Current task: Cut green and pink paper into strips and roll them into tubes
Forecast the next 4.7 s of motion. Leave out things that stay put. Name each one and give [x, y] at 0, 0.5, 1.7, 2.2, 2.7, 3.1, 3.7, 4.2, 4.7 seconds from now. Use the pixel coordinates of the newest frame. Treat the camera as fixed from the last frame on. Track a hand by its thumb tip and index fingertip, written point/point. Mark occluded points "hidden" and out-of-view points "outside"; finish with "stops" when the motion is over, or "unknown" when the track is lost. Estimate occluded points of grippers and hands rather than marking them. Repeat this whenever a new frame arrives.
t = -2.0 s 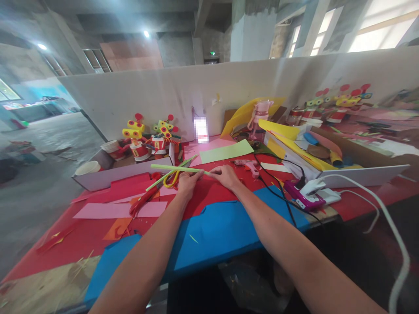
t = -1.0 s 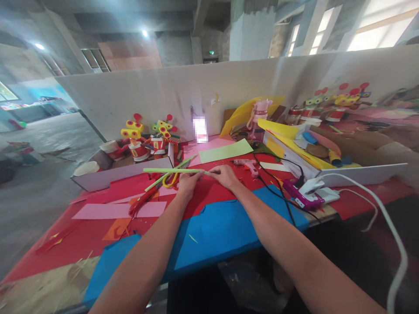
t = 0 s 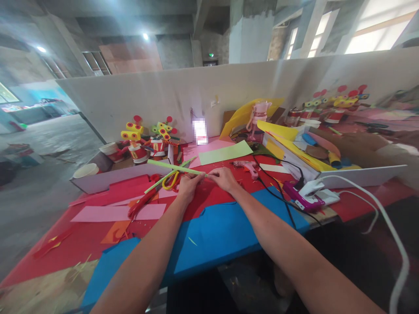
narrow folded green paper strip: [181, 169] [179, 170] [179, 167] [176, 168] [172, 169] [170, 169] [170, 169] [176, 165] [179, 164]

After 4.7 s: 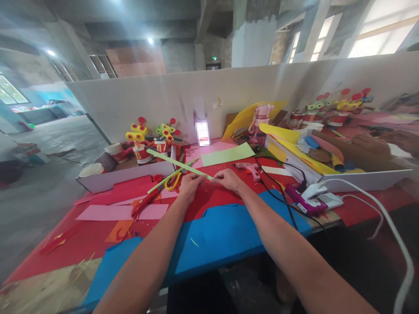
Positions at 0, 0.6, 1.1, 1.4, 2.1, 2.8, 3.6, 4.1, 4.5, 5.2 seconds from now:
narrow folded green paper strip: [181, 165] [190, 166] [192, 169] [195, 171] [200, 174] [201, 174] [197, 169] [188, 167] [185, 167] [181, 167]
left hand: [208, 175]/[204, 180] [210, 176]/[206, 182] [206, 174]/[202, 180] [207, 174]/[203, 180] [207, 173]/[202, 179] [188, 166]/[187, 171] [210, 175]/[207, 180] [200, 170]/[198, 175] [192, 167]/[190, 172] [186, 165]/[183, 170]
right hand: [209, 181]/[211, 184] [209, 178]/[211, 184] [210, 180]/[212, 186] [211, 181]/[211, 186] [210, 182]/[211, 186] [214, 183]/[214, 187] [209, 180]/[211, 185] [211, 181]/[213, 185] [213, 179]/[216, 184] [217, 177]/[220, 180]

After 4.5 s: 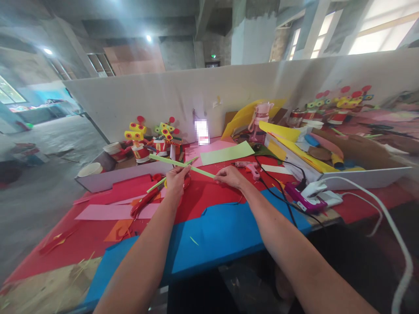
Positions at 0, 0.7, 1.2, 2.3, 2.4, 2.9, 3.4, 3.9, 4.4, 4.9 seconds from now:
narrow folded green paper strip: [185, 166] [180, 166] [202, 178] [208, 196] [207, 197] [207, 196] [205, 196] [206, 196] [210, 187] [212, 179]
left hand: [191, 165]/[190, 170] [185, 164]/[183, 169] [206, 177]/[202, 177] [217, 187]/[213, 194] [217, 187]/[213, 195] [217, 187]/[213, 195] [217, 187]/[212, 195] [216, 186]/[213, 195] [217, 175]/[215, 186] [216, 177]/[214, 185]
right hand: [212, 178]/[215, 183] [217, 176]/[220, 179] [213, 169]/[211, 175] [224, 162]/[222, 168] [226, 161]/[223, 167] [226, 159]/[227, 167] [226, 159]/[228, 167] [226, 158]/[225, 167] [234, 151]/[220, 162] [217, 163]/[218, 169]

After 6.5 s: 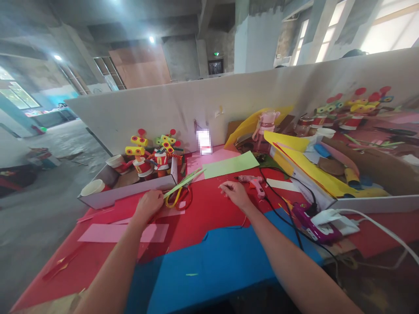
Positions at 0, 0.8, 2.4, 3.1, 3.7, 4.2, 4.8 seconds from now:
narrow folded green paper strip: [180, 185] [181, 186] [150, 196] [141, 199] stops
thin green paper tube: [178, 185] [179, 184] [151, 194] [142, 196] stops
wide light green paper sheet: [230, 165] [230, 165] [230, 165] [230, 165] [231, 163] [222, 159] [215, 216]
left hand: [162, 196]/[162, 202] [172, 191]/[173, 194] [129, 202]/[136, 193] [203, 189]/[204, 193] [210, 174]/[214, 171] [202, 175]/[202, 178] [199, 231]/[206, 229]
right hand: [221, 185]/[220, 190] [220, 188]/[218, 193] [218, 191]/[218, 197] [218, 190]/[218, 195] [218, 189]/[218, 194] [221, 185]/[219, 189] [228, 231]/[222, 209]

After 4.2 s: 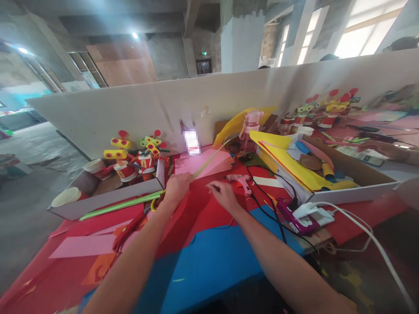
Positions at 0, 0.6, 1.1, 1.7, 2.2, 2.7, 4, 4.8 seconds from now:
wide light green paper sheet: [208, 160] [200, 220] [199, 217] [202, 212] [202, 208] stops
left hand: [189, 178]/[190, 180] [186, 237]/[193, 234] [175, 231]/[183, 230] [178, 225]/[185, 224] [193, 209]/[191, 214] [187, 211]/[186, 215] [187, 209]/[188, 210] [186, 208]/[188, 209]
right hand: [208, 187]/[207, 191] [216, 233]/[209, 212] [231, 217]/[223, 219] [216, 215]/[210, 216] [212, 205]/[215, 208] [211, 209]/[214, 206] [210, 201]/[213, 201] [209, 200]/[212, 200]

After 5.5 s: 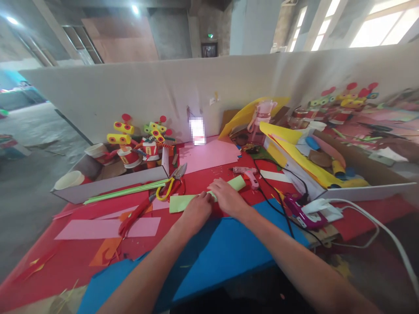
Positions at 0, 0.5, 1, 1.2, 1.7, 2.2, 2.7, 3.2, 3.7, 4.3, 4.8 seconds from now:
wide light green paper sheet: [208, 195] [209, 197] [209, 198] [209, 198] [225, 202] [225, 197] [221, 198] [219, 198] [217, 198] [216, 198] [213, 187]
small pink glue gun: [249, 174] [249, 174] [249, 174] [249, 174] [249, 174] [249, 174] [248, 172] [247, 164] stops
left hand: [209, 207]/[212, 205] [208, 210]/[212, 204] [191, 219]/[202, 206] [177, 226]/[189, 210] [175, 229]/[189, 214] [203, 223]/[199, 198] [202, 223]/[197, 199] unknown
right hand: [213, 193]/[208, 189] [213, 216]/[212, 194] [220, 211]/[220, 190] unknown

